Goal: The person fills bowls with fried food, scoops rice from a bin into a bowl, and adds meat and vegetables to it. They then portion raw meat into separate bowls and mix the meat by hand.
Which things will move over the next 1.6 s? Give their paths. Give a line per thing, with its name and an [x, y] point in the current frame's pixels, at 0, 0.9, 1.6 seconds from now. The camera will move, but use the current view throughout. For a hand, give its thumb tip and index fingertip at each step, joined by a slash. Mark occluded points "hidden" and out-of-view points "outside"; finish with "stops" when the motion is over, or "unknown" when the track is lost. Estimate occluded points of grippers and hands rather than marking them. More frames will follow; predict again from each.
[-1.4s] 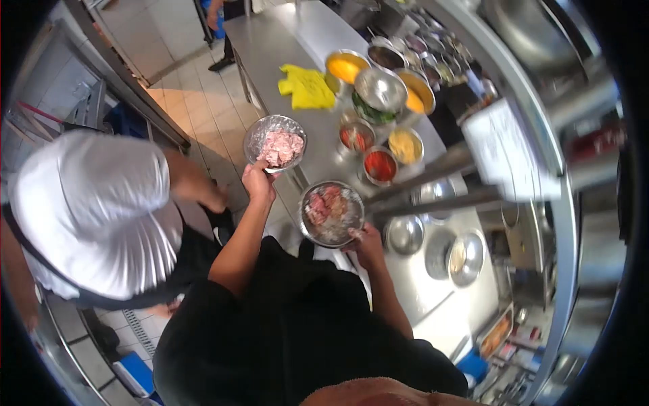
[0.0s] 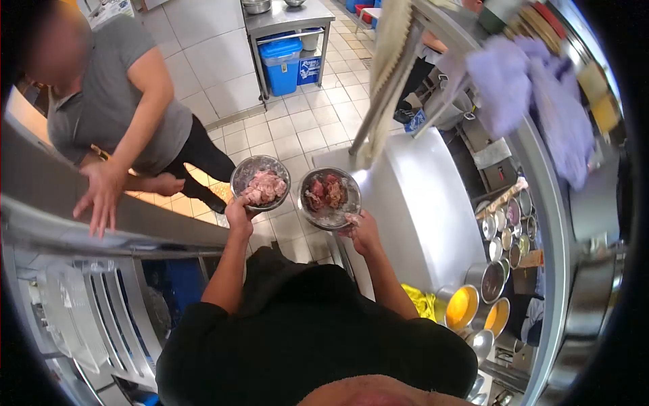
steel bowl of pale pink meat: [261, 183] [257, 52] [270, 14]
steel bowl of dark red meat: [330, 198] [316, 64] [299, 8]
left hand: [248, 199]/[248, 194] [248, 56]/[248, 56] [263, 17]/[262, 18]
right hand: [348, 215]/[346, 211] [322, 72]/[322, 72] [304, 12]/[304, 13]

